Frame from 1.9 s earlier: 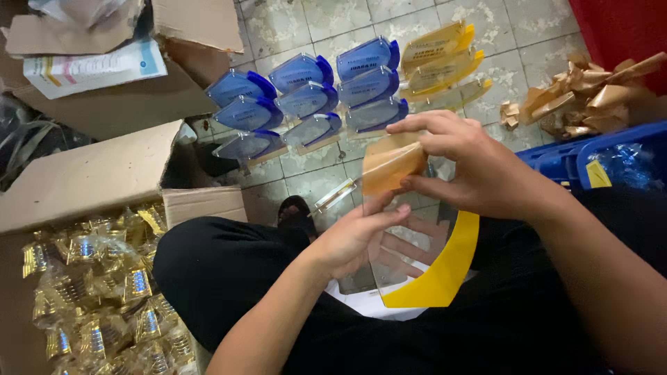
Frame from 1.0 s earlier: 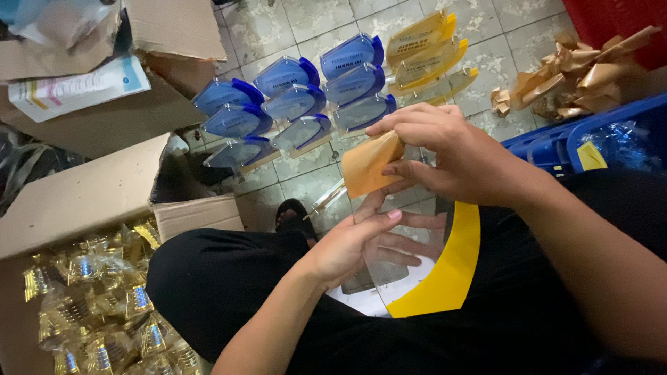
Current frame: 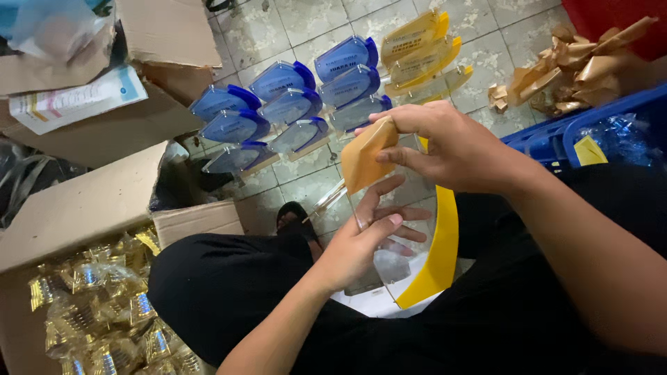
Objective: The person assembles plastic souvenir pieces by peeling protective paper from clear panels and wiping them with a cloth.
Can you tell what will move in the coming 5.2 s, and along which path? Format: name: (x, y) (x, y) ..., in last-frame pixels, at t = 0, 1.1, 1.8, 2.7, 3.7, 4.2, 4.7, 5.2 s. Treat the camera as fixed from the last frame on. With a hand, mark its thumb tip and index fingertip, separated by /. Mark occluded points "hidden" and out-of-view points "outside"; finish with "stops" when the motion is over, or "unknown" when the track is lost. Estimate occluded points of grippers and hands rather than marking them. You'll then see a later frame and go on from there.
clear acrylic panel with yellow edge: (406, 221) (402, 221) (409, 224) (414, 225) (417, 217) stops
brown protective paper sheet: (368, 154) (370, 141) (378, 133) (389, 121) (397, 102) (407, 88) (415, 75) (420, 70)
left hand: (400, 218)/(404, 180) (399, 220)/(407, 183) (404, 223)/(413, 187) (407, 230)/(422, 193) (409, 220)/(424, 180) stops
right hand: (381, 161)/(366, 136) (383, 143)/(382, 134) (390, 133)/(387, 122) (398, 116)/(392, 104) (407, 94)/(400, 72) (419, 78)/(417, 53) (430, 67)/(431, 30) (436, 59)/(436, 22)

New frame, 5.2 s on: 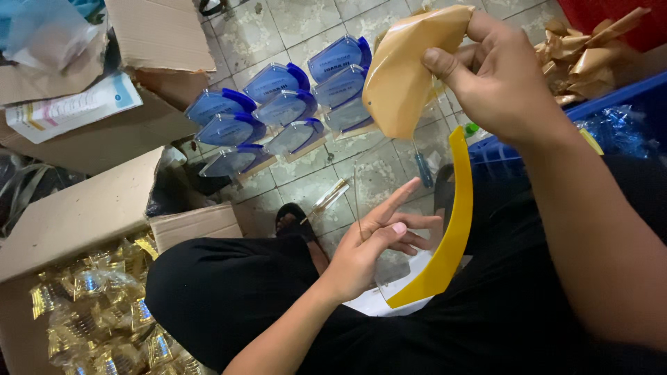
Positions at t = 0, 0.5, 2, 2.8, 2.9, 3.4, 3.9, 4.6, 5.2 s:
clear acrylic panel with yellow edge: (412, 217) (410, 215) (347, 154) (369, 146) (370, 146) (359, 151) (365, 151) (370, 166) (379, 166)
brown protective paper sheet: (409, 70) (412, 60) (370, 160) (398, 163) (402, 158) (389, 160) (410, 129) (377, 163) (372, 148)
left hand: (401, 224)/(416, 181) (397, 223)/(409, 178) (360, 187)/(339, 152) (379, 189)/(375, 167) (381, 192)/(367, 155) (378, 188)/(355, 155) (380, 192)/(355, 153) (390, 200)/(392, 170) (392, 203)/(376, 160)
right hand: (423, 59)/(423, 21) (427, 50)/(427, 17) (357, 196)/(345, 137) (378, 171)/(370, 142) (382, 167)/(370, 140) (378, 172)/(376, 160) (399, 123)/(377, 105) (359, 153)/(362, 130) (380, 135)/(383, 121)

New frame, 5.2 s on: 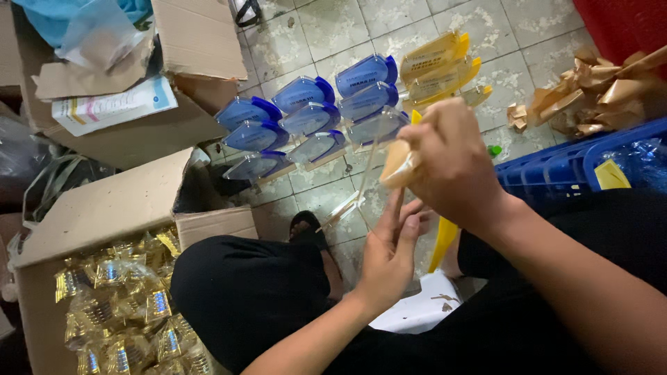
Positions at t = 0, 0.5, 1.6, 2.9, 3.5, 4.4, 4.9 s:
clear acrylic panel with yellow edge: (404, 182) (387, 175) (378, 184) (380, 161) (381, 169) (222, 198) (193, 173)
left hand: (415, 220)/(401, 176) (386, 207)/(368, 167) (351, 212)/(365, 155) (394, 238)/(403, 196) (399, 241)/(410, 213) (259, 224)/(257, 180) (245, 227)/(255, 184)

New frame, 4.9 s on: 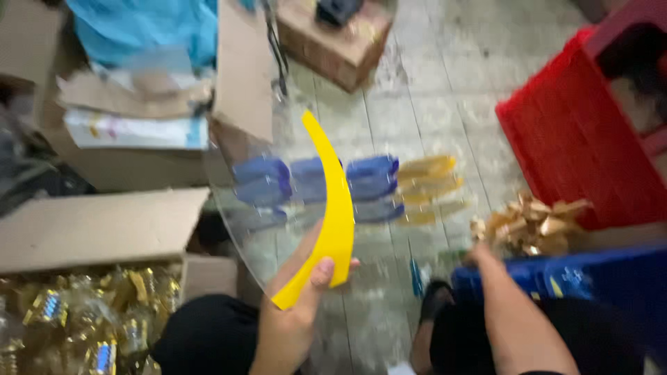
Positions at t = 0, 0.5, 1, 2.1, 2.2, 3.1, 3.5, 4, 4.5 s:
clear acrylic panel with yellow edge: (283, 203) (310, 182) (350, 184) (432, 239) (433, 235) (437, 242) (439, 245) stops
small bottle with green cap: (453, 257) (497, 229) (545, 197) (533, 222) (537, 217) (493, 197) (502, 191) stops
left hand: (330, 262)/(329, 225) (355, 230)/(353, 200) (390, 245)/(382, 208) (453, 302)/(452, 269) (456, 298)/(457, 262) (458, 306)/(455, 269) (460, 309)/(459, 273) (461, 312)/(462, 276) (460, 312)/(466, 278)
right hand: (463, 262)/(477, 247) (472, 237)/(474, 229) (570, 186)/(563, 183) (540, 182)/(511, 197) (541, 181)/(516, 194) (474, 204)/(480, 186) (459, 210)/(454, 185) (460, 207)/(451, 188) (465, 207)/(450, 189)

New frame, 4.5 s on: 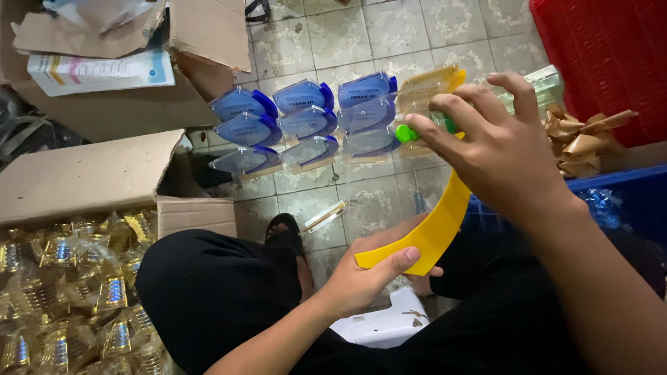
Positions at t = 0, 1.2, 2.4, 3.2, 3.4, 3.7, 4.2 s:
clear acrylic panel with yellow edge: (404, 185) (397, 162) (347, 127) (425, 197) (479, 247) (491, 253) (497, 247)
small bottle with green cap: (482, 108) (605, 143) (465, 180) stops
small white cloth: hidden hidden hidden (533, 194) (650, 185) (557, 188) (464, 258)
left hand: (415, 252)/(434, 217) (403, 233)/(422, 193) (385, 172)/(385, 170) (434, 279)/(452, 238) (474, 320)/(502, 286) (482, 318)/(505, 288) (481, 307)/(492, 312)
right hand: (438, 137)/(415, 116) (610, 103)/(622, 97) (452, 196)/(457, 176) (517, 202)/(532, 193) (635, 193)/(636, 182) (573, 201)/(569, 182) (485, 286)/(466, 258)

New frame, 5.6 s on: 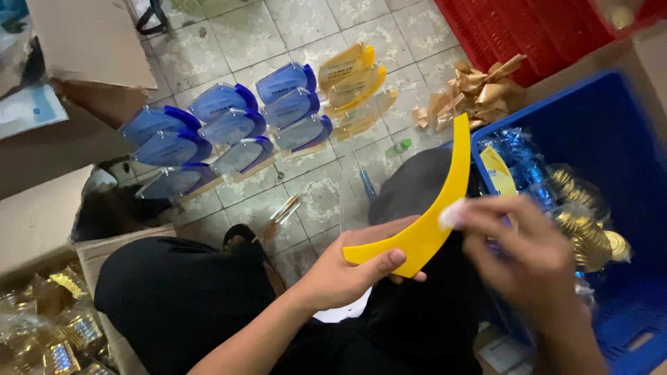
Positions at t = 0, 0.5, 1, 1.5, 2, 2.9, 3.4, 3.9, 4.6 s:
clear acrylic panel with yellow edge: (401, 198) (404, 191) (399, 190) (396, 188) (414, 204) (423, 225) (423, 225) (430, 224) (436, 224)
small white cloth: (452, 216) (480, 143) (424, 230) (409, 149) (445, 137) (444, 186) (436, 201) (430, 218) (474, 154)
left hand: (404, 254)/(426, 222) (397, 240)/(418, 220) (389, 238)/(410, 221) (386, 236)/(410, 220) (400, 260)/(411, 207) (428, 283)/(423, 227) (424, 282)/(421, 231) (426, 281)/(429, 242) (435, 288)/(434, 233)
right hand: (470, 223)/(461, 210) (486, 160)/(479, 143) (436, 230)/(432, 225) (422, 160)/(403, 153) (459, 161)/(441, 144) (452, 214)/(438, 193) (449, 225)/(432, 209) (444, 240)/(428, 220) (483, 177)/(472, 157)

